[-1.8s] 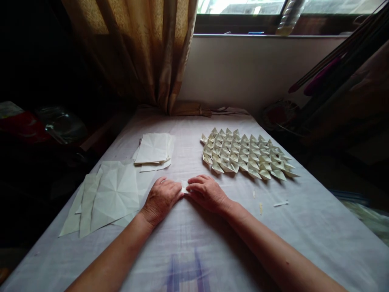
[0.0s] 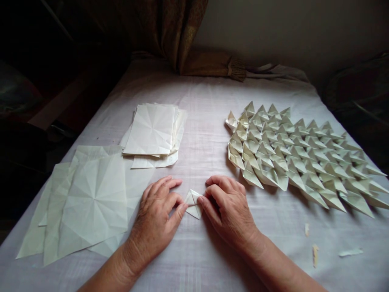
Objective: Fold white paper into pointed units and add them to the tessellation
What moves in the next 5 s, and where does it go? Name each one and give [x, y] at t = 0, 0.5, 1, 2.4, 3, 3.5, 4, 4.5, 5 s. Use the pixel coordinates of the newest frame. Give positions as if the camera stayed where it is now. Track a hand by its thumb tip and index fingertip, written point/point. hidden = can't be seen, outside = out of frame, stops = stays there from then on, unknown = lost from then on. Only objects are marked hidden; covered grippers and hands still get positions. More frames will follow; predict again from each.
small folded white paper: [194, 204] [194, 204] [195, 204] [214, 217] [196, 226] [196, 219] [198, 217] [197, 215] [194, 213]
left hand: [183, 202]/[181, 209] [183, 202]/[182, 205] [184, 202]/[193, 196] [210, 221]/[203, 212] [184, 236]/[187, 232] [186, 227]/[187, 230] [187, 219]/[185, 225] [187, 218]/[185, 221] [188, 217]/[189, 214]
right hand: [202, 195]/[206, 201] [201, 195]/[206, 199] [203, 194]/[205, 197] [218, 219]/[211, 221] [203, 232]/[199, 233] [206, 219]/[207, 222] [207, 215]/[209, 221] [207, 214]/[206, 218] [197, 217]/[200, 215]

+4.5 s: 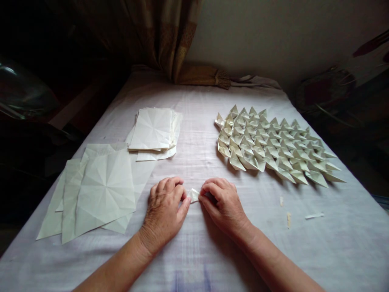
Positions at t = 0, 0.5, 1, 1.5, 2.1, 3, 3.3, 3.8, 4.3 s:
small folded white paper: [194, 195] [192, 194] [196, 197] [196, 195] [189, 177] [191, 179] [192, 181] stops
left hand: [186, 198]/[185, 201] [186, 198]/[187, 196] [187, 198]/[191, 193] [185, 202]/[194, 193] [185, 183]/[189, 183] [189, 184]/[194, 177] [188, 186]/[192, 178] [185, 186]/[193, 179] [182, 186]/[189, 186]
right hand: [202, 194]/[202, 196] [194, 197]/[196, 195] [204, 195]/[203, 194] [205, 198]/[204, 197] [200, 184]/[195, 181] [193, 188]/[189, 178] [197, 188]/[189, 179] [200, 187]/[195, 183] [202, 187]/[194, 188]

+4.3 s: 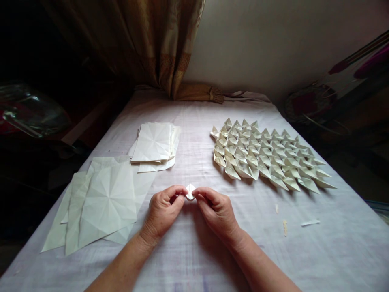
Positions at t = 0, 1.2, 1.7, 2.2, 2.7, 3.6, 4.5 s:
small folded white paper: [190, 192] [190, 197] [189, 197] [190, 199] stops
left hand: [180, 195]/[187, 195] [188, 201]/[193, 195] [186, 199]/[191, 197] [188, 201]/[192, 201] [189, 203]/[193, 205] [190, 202]/[196, 199] [190, 204]/[195, 205]
right hand: [200, 196]/[192, 197] [193, 193]/[196, 195] [195, 199]/[192, 200] [195, 200]/[193, 203] [195, 199]/[194, 206] stops

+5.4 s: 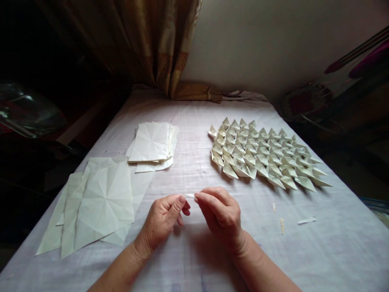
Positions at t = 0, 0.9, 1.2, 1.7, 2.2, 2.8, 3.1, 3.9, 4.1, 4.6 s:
small folded white paper: [190, 196] [188, 199] [188, 200] [188, 201] [189, 200] [189, 207] [188, 207] [189, 205] [187, 199] [189, 201]
left hand: [187, 195]/[188, 209] [192, 203]/[194, 206] [193, 205]/[191, 214] [189, 200]/[190, 211] [192, 203]/[190, 210] [191, 200]/[189, 204] [191, 201]/[190, 203] [186, 195]/[187, 198] [181, 191]/[181, 193] [177, 204]/[188, 203]
right hand: [201, 198]/[195, 197] [195, 198]/[194, 205] [193, 200]/[192, 204] [192, 199]/[189, 201] [194, 197]/[194, 206] [194, 198]/[195, 210] [192, 201]/[194, 211] [194, 198]/[193, 204] [198, 193]/[196, 199] [201, 197]/[196, 197]

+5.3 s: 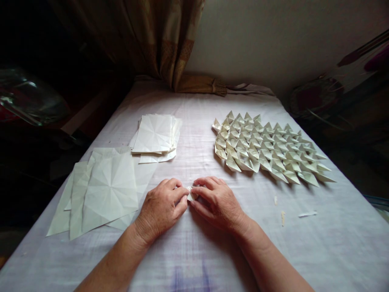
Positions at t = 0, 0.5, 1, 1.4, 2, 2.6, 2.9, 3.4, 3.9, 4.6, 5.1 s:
small folded white paper: [190, 193] [186, 190] [185, 188] [189, 191] [187, 186] stops
left hand: [183, 197]/[190, 194] [183, 196]/[185, 197] [184, 196]/[189, 195] [185, 195]/[187, 196] [185, 186]/[180, 191] [182, 183]/[178, 185] [180, 181]/[179, 183] [184, 183]/[179, 183] [185, 183]/[180, 181] [178, 184]/[176, 184] [183, 181]/[177, 183]
right hand: [193, 200]/[192, 196] [189, 192]/[191, 194] [188, 184]/[194, 193] [194, 196]/[189, 188] [190, 184]/[194, 188] [195, 183]/[193, 184] [194, 183]/[194, 186] [189, 185]/[193, 185] [190, 185]/[193, 184] [197, 184]/[198, 184] [191, 181]/[196, 184]

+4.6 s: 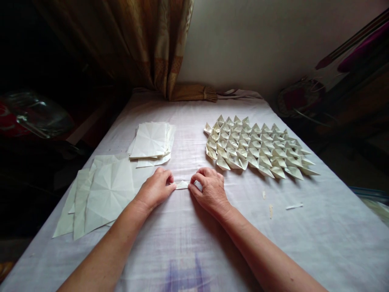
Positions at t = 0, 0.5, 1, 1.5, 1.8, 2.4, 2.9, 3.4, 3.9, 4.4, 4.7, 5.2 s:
left hand: [173, 185]/[171, 184] [177, 182]/[172, 184] [180, 183]/[173, 184] [175, 189]/[175, 182] [175, 189]/[177, 185] [175, 190]/[177, 190] [178, 193]/[180, 191] [175, 190]/[174, 184] [178, 189]/[178, 186] [172, 189]/[175, 194] [172, 189]/[172, 196] [170, 192]/[173, 189]
right hand: [190, 184]/[191, 184] [185, 181]/[189, 184] [183, 183]/[191, 184] [187, 187]/[188, 179] [191, 184]/[188, 185] [186, 188]/[184, 193] [184, 186]/[184, 183] [184, 185]/[183, 189] [183, 184]/[181, 187] [180, 189]/[177, 190] [181, 188]/[176, 191] [181, 188]/[179, 187]

